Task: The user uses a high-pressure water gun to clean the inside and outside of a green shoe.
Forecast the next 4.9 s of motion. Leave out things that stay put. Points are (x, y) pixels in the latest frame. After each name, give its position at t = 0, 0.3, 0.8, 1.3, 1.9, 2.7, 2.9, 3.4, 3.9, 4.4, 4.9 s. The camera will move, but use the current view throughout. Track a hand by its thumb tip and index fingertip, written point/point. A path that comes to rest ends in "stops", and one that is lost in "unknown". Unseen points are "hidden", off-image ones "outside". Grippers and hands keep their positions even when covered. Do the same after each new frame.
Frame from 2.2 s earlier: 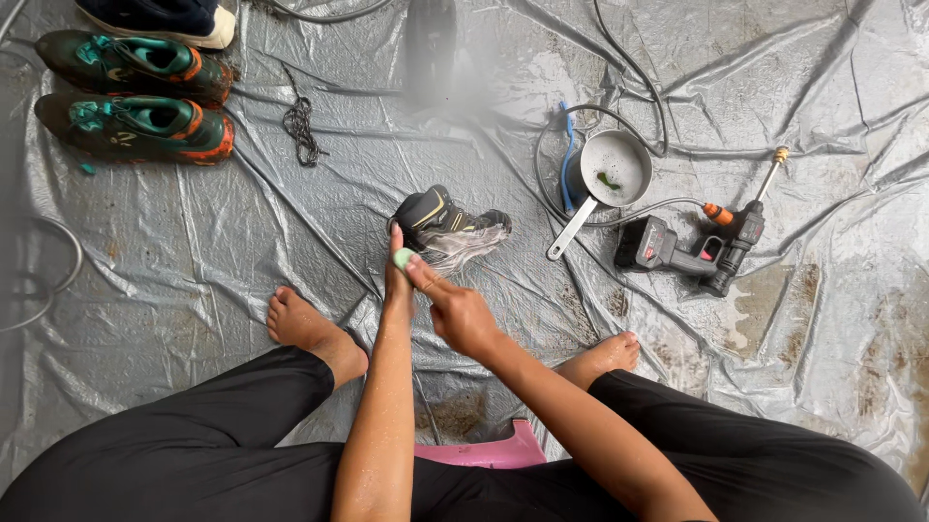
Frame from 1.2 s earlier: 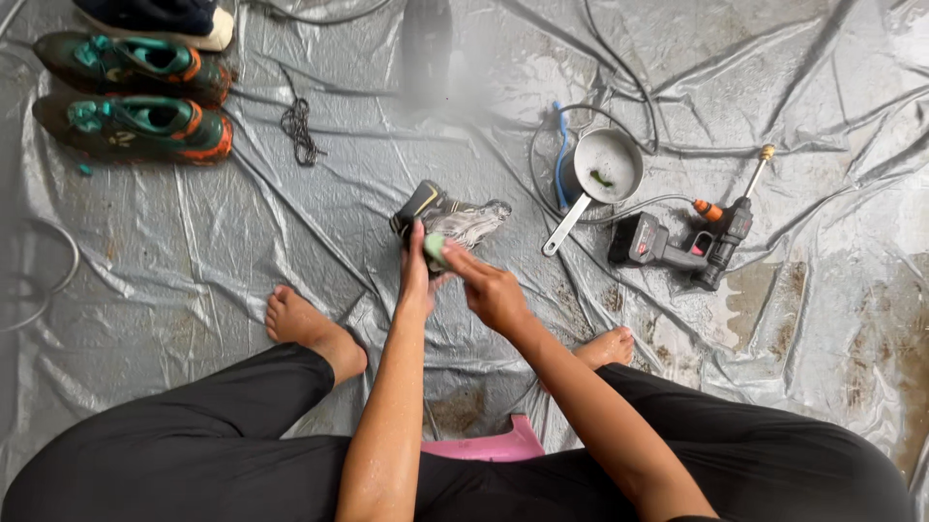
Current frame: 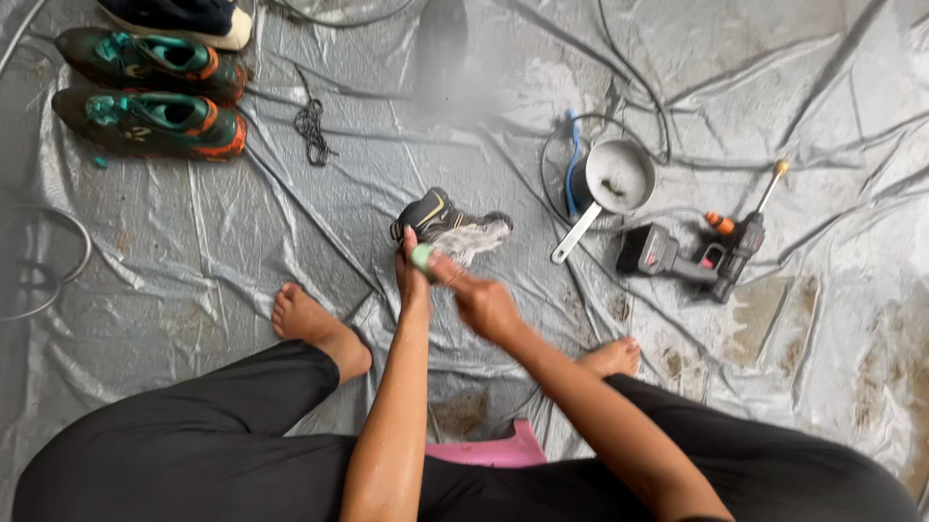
small light green scrub brush: (424, 257) (428, 246) (433, 252) (509, 221) (439, 242) (451, 232) (513, 218) (496, 218) (473, 233) (468, 230) (446, 255)
left hand: (411, 227)/(411, 239) (411, 213)/(412, 231) (408, 224)/(412, 244) (423, 219)/(426, 233) (419, 219)/(428, 226) (422, 220)/(420, 237) (417, 223)/(420, 242) (422, 221)/(424, 236) (424, 213)/(426, 230) (426, 220)/(428, 235) (416, 228)/(422, 237)
right hand: (463, 290)/(430, 261) (455, 286)/(431, 256) (469, 284)/(440, 256) (522, 259)/(510, 223) (468, 283)/(441, 247) (478, 278)/(454, 236) (528, 258)/(514, 222) (508, 257)/(494, 217) (489, 279)/(471, 237) (480, 260)/(466, 232) (484, 284)/(451, 255)

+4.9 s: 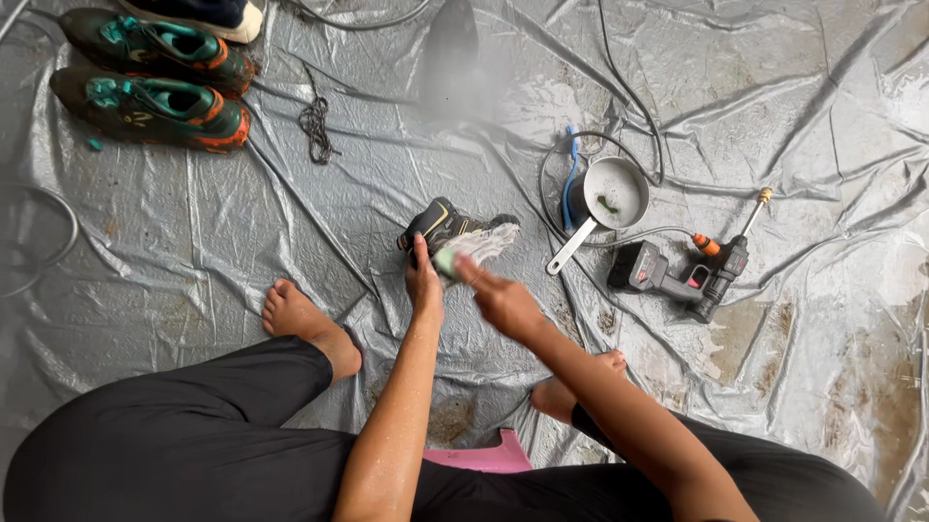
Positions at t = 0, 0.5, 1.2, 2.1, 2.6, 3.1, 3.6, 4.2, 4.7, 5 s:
small light green scrub brush: (447, 261) (511, 228) (471, 236) (559, 214) (604, 210) (576, 207) (484, 248) (505, 249) (477, 251) (504, 233)
left hand: (418, 233)/(422, 243) (417, 230)/(421, 239) (430, 225)/(444, 244) (462, 235)/(434, 247) (467, 244)/(430, 244) (464, 242)/(429, 247) (429, 230)/(424, 244) (448, 226)/(439, 244) (441, 225)/(426, 241) (432, 232)/(419, 251)
right hand: (482, 293)/(453, 262) (522, 265)/(512, 229) (502, 271)/(480, 235) (567, 245)/(560, 216) (596, 224)/(599, 220) (572, 220)/(578, 209) (485, 268)/(483, 255) (499, 262)/(503, 255) (481, 278)/(472, 250) (507, 260)/(504, 230)

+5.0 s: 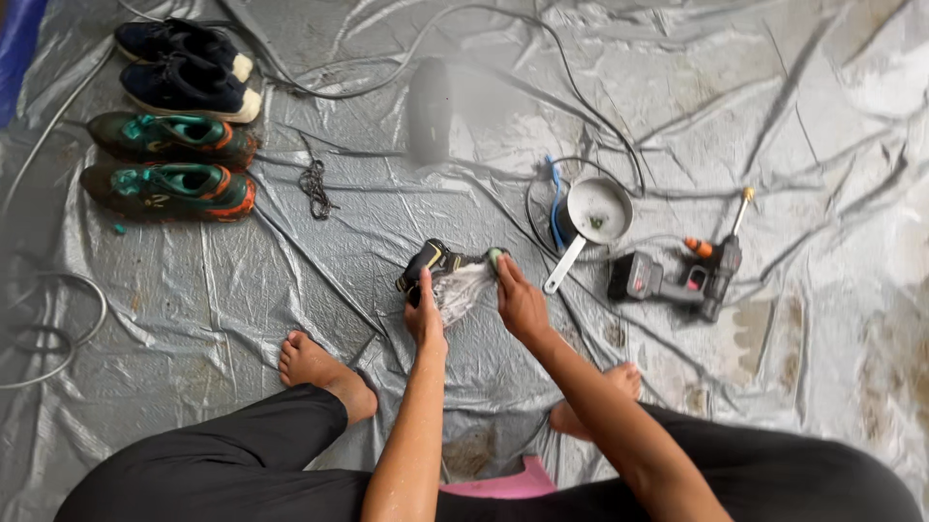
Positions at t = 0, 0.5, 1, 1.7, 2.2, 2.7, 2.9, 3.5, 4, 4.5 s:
small light green scrub brush: (496, 258) (444, 294) (459, 284) (461, 281) (485, 269) (444, 300) (489, 270) (508, 266) (504, 270) (488, 257)
left hand: (428, 264)/(420, 284) (426, 258)/(428, 278) (430, 263)/(440, 279) (427, 263)/(444, 281) (422, 265)/(436, 284) (424, 261)/(433, 276) (431, 254)/(435, 267) (433, 266)/(429, 290) (444, 288)/(404, 299) (472, 293)/(428, 268)
right hand: (503, 283)/(497, 255) (452, 325)/(438, 292) (472, 317)/(459, 283) (467, 310)/(455, 280) (480, 289)/(479, 265) (453, 326)/(440, 304) (493, 291)/(488, 269) (508, 286)/(506, 263) (501, 290)/(502, 266) (492, 273)/(489, 249)

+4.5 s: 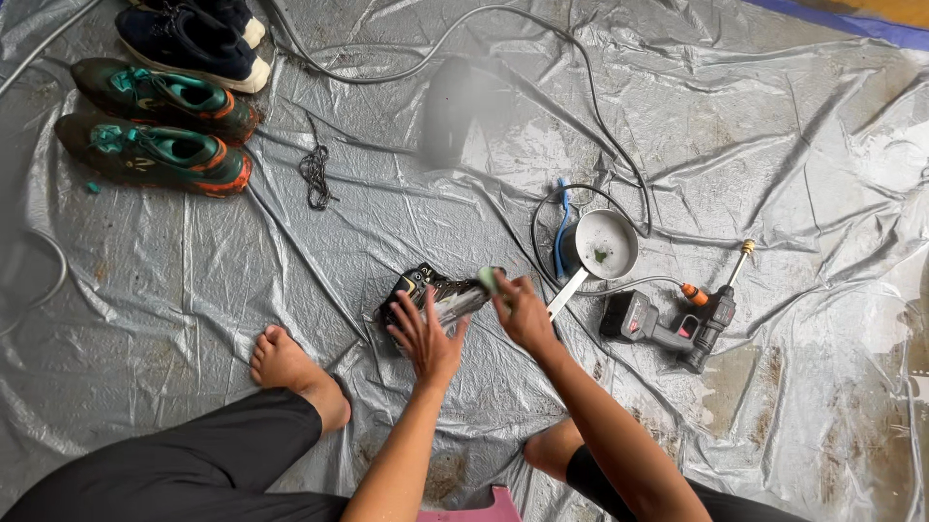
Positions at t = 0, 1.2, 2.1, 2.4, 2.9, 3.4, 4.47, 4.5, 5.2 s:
small light green scrub brush: (489, 280) (483, 285) (495, 265) (508, 265) (480, 287) (500, 266) (478, 269) (492, 259) (460, 294)
right hand: (492, 298)/(491, 272) (501, 306)/(482, 283) (498, 282)/(494, 270) (511, 278)/(505, 262) (488, 304)/(475, 284) (500, 281)/(494, 266) (481, 286)/(474, 276) (489, 273)/(487, 266) (472, 311)/(456, 292)

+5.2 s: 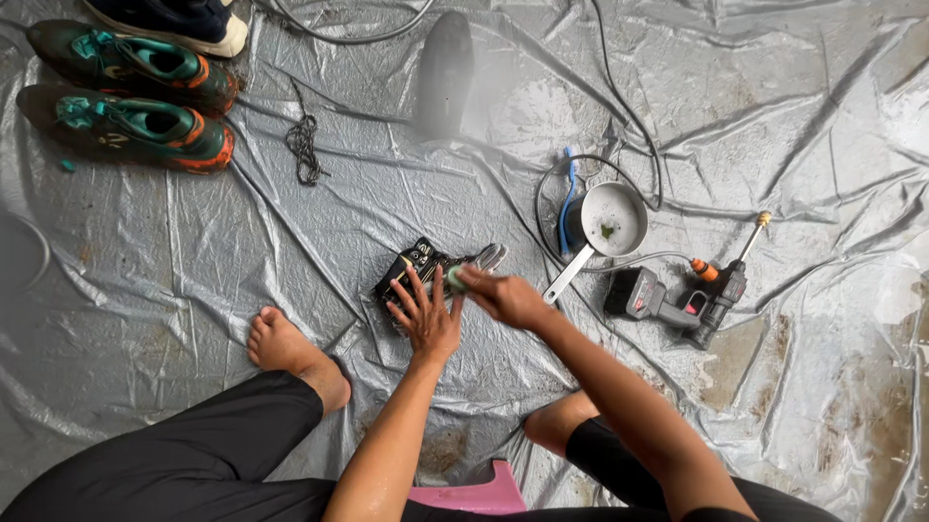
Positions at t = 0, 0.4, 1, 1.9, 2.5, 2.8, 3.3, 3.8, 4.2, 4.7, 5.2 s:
small light green scrub brush: (457, 277) (450, 273) (502, 240) (452, 271) (501, 238) (455, 280) (463, 269) (513, 253) (496, 239) (458, 264) (448, 277)
left hand: (464, 295)/(437, 269) (464, 295)/(438, 268) (470, 303)/(436, 270) (457, 320)/(435, 268) stops
right hand: (470, 295)/(453, 275) (465, 294)/(461, 288) (496, 260)/(494, 243) (464, 294)/(457, 276) (504, 253)/(499, 238) (469, 297)/(453, 277) (475, 291)/(461, 270) (511, 264)/(508, 251) (503, 255)/(494, 236) (467, 278)/(459, 269) (468, 294)/(446, 275)

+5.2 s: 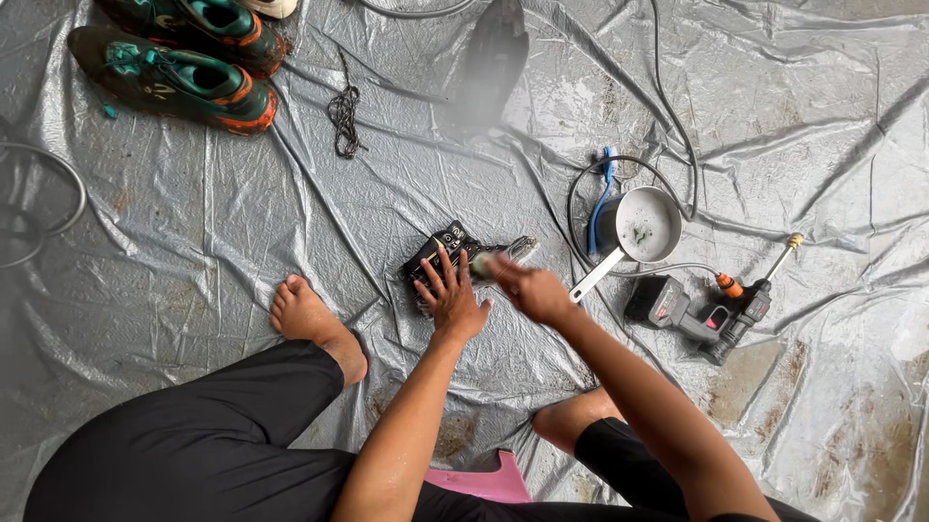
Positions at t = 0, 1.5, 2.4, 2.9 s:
small light green scrub brush: (483, 264) (638, 214) (538, 262) (473, 298)
left hand: (490, 303)/(460, 252) (491, 304)/(460, 253) (431, 284)/(420, 305) (451, 286)/(436, 296)
right hand: (502, 283)/(482, 262) (628, 220)/(636, 201) (534, 274)/(535, 254) (475, 317)/(467, 290)

